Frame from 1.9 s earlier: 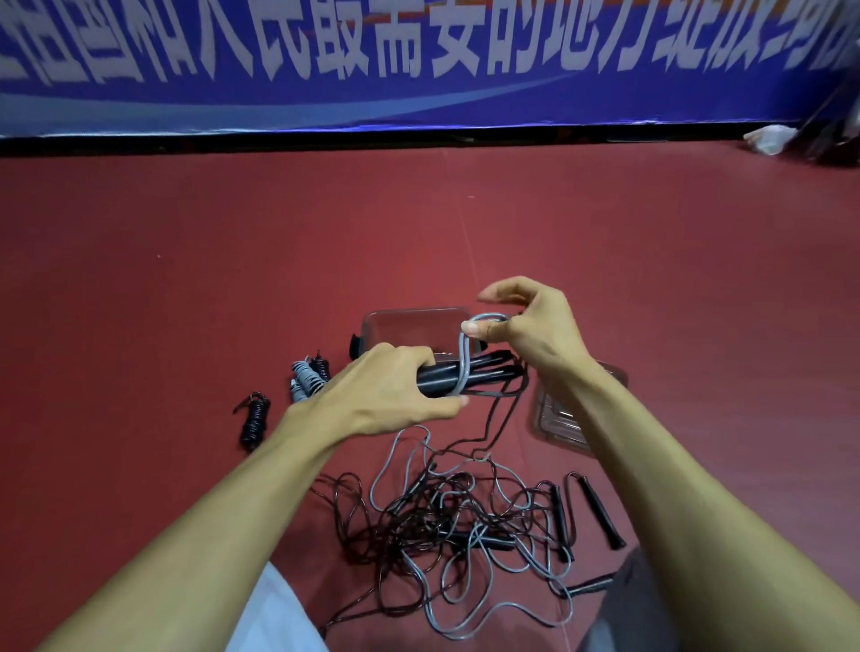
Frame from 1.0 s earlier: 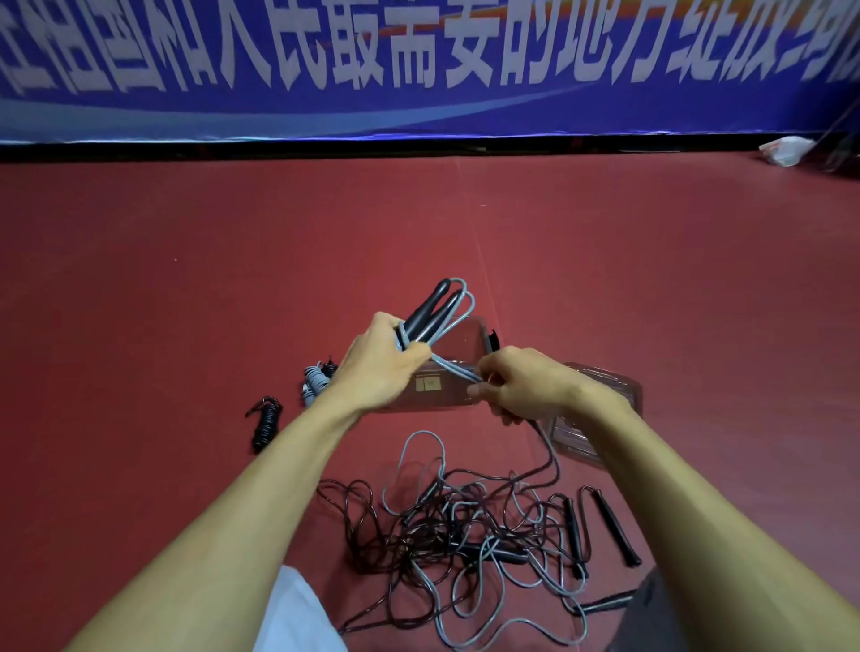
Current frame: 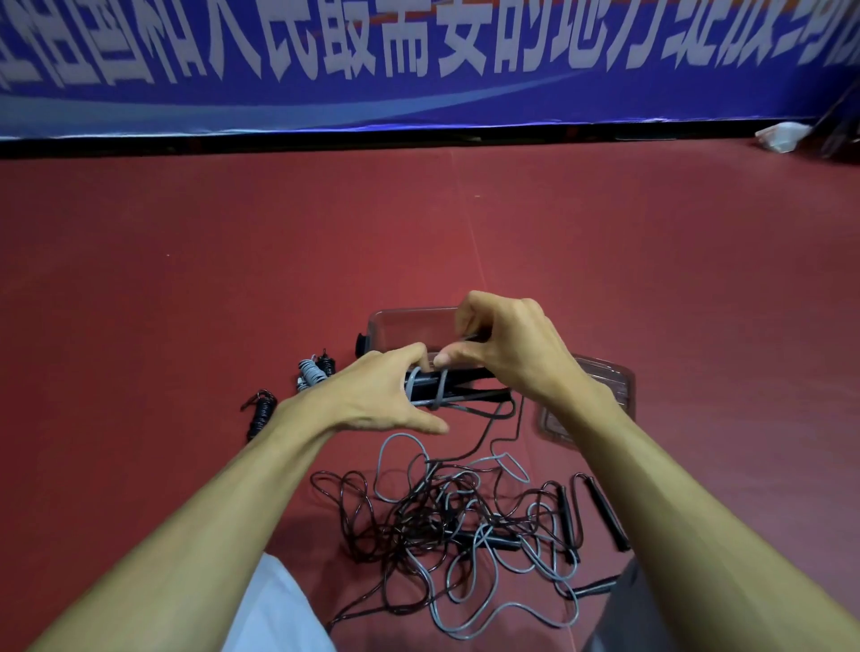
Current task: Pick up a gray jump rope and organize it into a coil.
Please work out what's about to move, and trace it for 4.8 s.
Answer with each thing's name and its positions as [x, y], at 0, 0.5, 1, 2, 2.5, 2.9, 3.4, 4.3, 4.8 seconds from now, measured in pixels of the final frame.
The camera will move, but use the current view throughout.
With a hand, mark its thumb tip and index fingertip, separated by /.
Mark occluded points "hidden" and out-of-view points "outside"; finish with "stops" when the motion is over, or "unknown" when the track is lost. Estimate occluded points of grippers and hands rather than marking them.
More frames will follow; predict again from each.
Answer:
gray jump rope with black handles: [437, 386] [453, 354] [411, 314] [453, 401] [436, 318] [397, 337] [437, 391] [418, 321] [406, 367]
left hand: [447, 426]/[422, 383] [436, 388]/[438, 376] [407, 327]/[412, 317] [460, 420]/[428, 405] [423, 332]/[438, 260] [395, 357]/[385, 342] [422, 415]/[439, 385] [412, 324]/[426, 287] [396, 384]/[390, 359]
right hand: [428, 363]/[466, 338] [485, 269]/[474, 299] [443, 383]/[468, 400] [450, 362]/[474, 352] [458, 310]/[460, 354] [464, 387]/[470, 400] [443, 369]/[446, 365] [454, 369]/[482, 383] [445, 407]/[460, 407]

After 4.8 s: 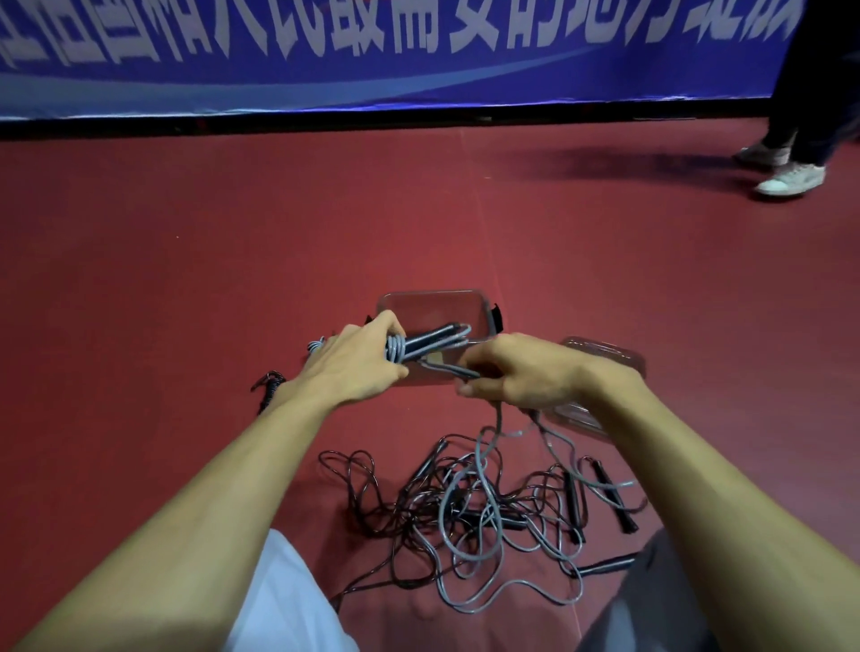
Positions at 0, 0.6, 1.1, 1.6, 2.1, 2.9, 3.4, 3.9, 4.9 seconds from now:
gray jump rope with black handles: [417, 347] [458, 391] [452, 320] [406, 304] [423, 363] [447, 313] [403, 301] [416, 345] [427, 304]
left hand: [406, 364]/[401, 339] [475, 417]/[451, 366] [453, 340]/[461, 323] [403, 317]/[414, 297] [420, 382]/[433, 347] [456, 330]/[460, 321] [408, 303]/[407, 281] [418, 356]/[418, 320] [438, 281]/[449, 260]
right hand: [456, 386]/[471, 387] [464, 352]/[480, 344] [481, 316]/[495, 350] [475, 373]/[497, 376] [463, 349]/[454, 354] [477, 313]/[472, 327] [460, 346]/[479, 372] [455, 366]/[454, 378] [493, 265]/[498, 287]

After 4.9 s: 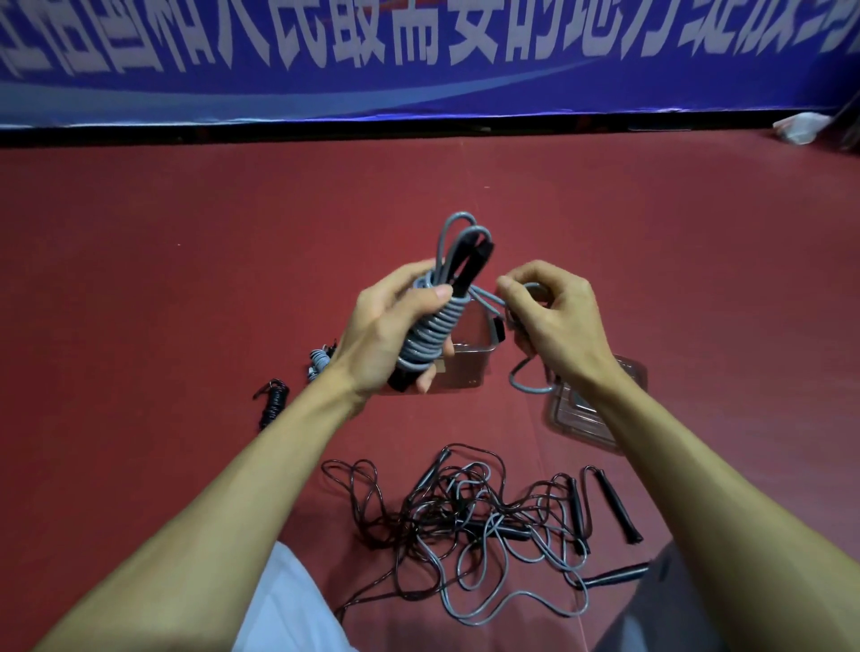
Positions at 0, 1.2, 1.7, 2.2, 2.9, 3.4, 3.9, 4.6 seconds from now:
gray jump rope with black handles: [435, 316] [422, 352] [459, 385] [426, 341] [398, 329] [440, 372] [450, 402] [414, 338]
left hand: [448, 294]/[458, 272] [437, 366]/[426, 340] [501, 412]/[485, 375] [438, 317]/[450, 289] [421, 336]/[400, 309] [471, 398]/[451, 364] [471, 414]/[448, 393] [422, 296]/[439, 300]
right hand: [500, 278]/[505, 299] [451, 353]/[462, 359] [456, 321]/[455, 321] [461, 323]/[478, 343] [464, 359]/[458, 359] [443, 355]/[444, 359] [447, 366]/[456, 369] [480, 299]/[485, 335]

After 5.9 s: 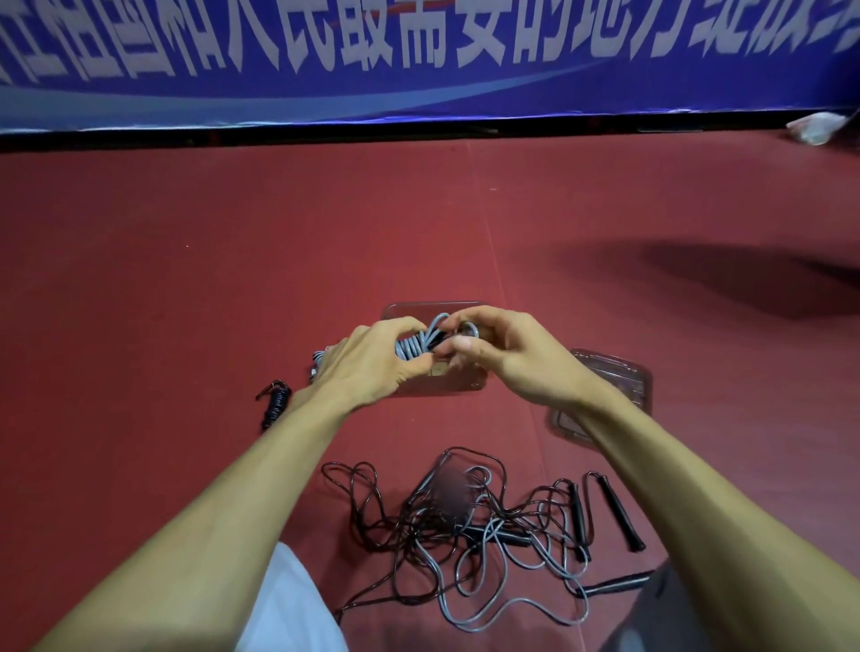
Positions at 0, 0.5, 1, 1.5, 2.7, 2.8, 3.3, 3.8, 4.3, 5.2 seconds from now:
gray jump rope with black handles: [417, 344] [430, 363] [414, 375] [427, 365] [435, 365] [429, 363] [433, 349] [450, 351] [422, 355] [318, 385]
left hand: [434, 352]/[431, 337] [466, 351]/[461, 356] [440, 330]/[444, 348] [445, 310]/[452, 326] [458, 330]/[456, 280] [453, 330]/[432, 271] [453, 354]/[426, 261] [473, 360]/[475, 335] [455, 325]/[442, 296] [323, 390]/[330, 388]
right hand: [453, 340]/[443, 336] [528, 245]/[506, 296] [478, 293]/[461, 266] [460, 314]/[469, 297] [467, 314]/[473, 302] [468, 324]/[467, 305] [470, 330]/[459, 327] [513, 281]/[508, 297] [497, 260]/[494, 263] [358, 361]/[353, 353]

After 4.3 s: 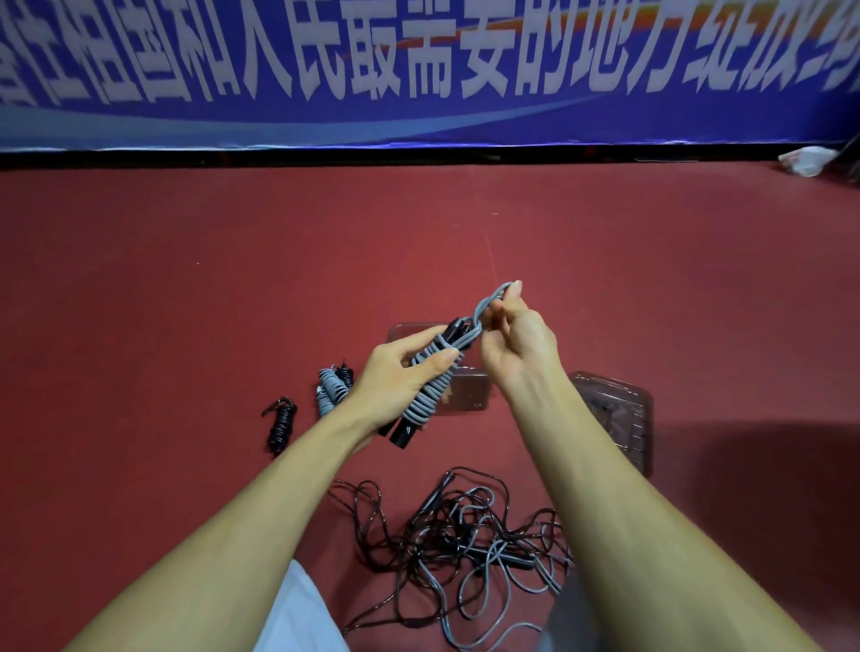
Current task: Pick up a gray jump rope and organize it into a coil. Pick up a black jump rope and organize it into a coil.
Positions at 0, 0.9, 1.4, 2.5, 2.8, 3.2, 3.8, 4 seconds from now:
gray jump rope with black handles: [433, 376] [325, 403] [308, 401] [301, 420] stops
black jump rope: [425, 530] [425, 530] [425, 530] [437, 526] [433, 503] [412, 420] [422, 385] [422, 374]
left hand: [464, 348]/[451, 320] [329, 408]/[336, 405] [324, 401]/[303, 398] [439, 502]/[433, 498] [430, 460]/[423, 458] [404, 357]/[395, 355] [389, 319]/[371, 307] [371, 321]/[338, 302]
right hand: [504, 287]/[501, 291] [365, 380]/[360, 372] [380, 407]/[373, 404] [482, 477]/[473, 479] [470, 469]/[474, 466] [465, 401]/[470, 351] [423, 364]/[431, 368] [430, 341]/[438, 345]

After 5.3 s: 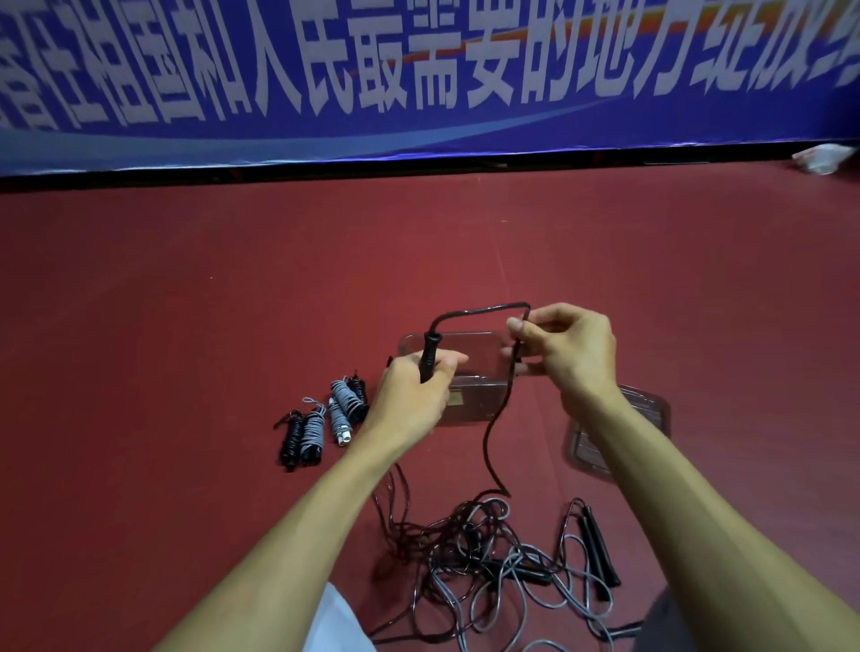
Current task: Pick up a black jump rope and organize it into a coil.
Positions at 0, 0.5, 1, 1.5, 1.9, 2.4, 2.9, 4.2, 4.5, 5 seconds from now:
black jump rope: [464, 383] [543, 412] [475, 388] [414, 386] [468, 390] [496, 383] [415, 381] [505, 383] [463, 383] [402, 387]
left hand: [448, 355]/[470, 362] [538, 417]/[534, 408] [459, 328]/[470, 336] [383, 321]/[403, 337] [469, 380]/[480, 379] [491, 364]/[494, 381] [384, 303]/[396, 317] [498, 363]/[508, 367] [445, 315]/[452, 321] [381, 314]/[387, 314]
right hand: [507, 323]/[522, 326] [582, 303]/[602, 316] [518, 381]/[499, 376] [467, 360]/[464, 369] [534, 302]/[533, 305] [569, 305]/[562, 307] [447, 401]/[443, 406] [556, 298]/[542, 313] [506, 344]/[490, 354] [438, 379]/[446, 388]

